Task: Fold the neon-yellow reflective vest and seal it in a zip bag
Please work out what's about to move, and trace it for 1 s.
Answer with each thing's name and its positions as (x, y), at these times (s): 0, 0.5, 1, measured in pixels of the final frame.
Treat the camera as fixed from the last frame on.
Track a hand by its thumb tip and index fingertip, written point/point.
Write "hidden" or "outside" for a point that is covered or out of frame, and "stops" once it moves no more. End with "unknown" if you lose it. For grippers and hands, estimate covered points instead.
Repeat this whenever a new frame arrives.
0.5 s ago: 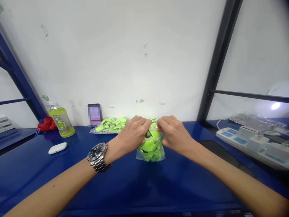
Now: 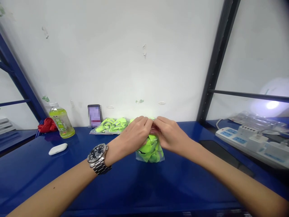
zip bag with folded neon-yellow vest: (150, 146) (151, 142) (157, 159)
left hand: (140, 131)/(148, 133) (139, 129)/(141, 133) (148, 159)/(146, 164)
right hand: (157, 130)/(155, 134) (161, 129)/(159, 133) (156, 172)/(153, 148)

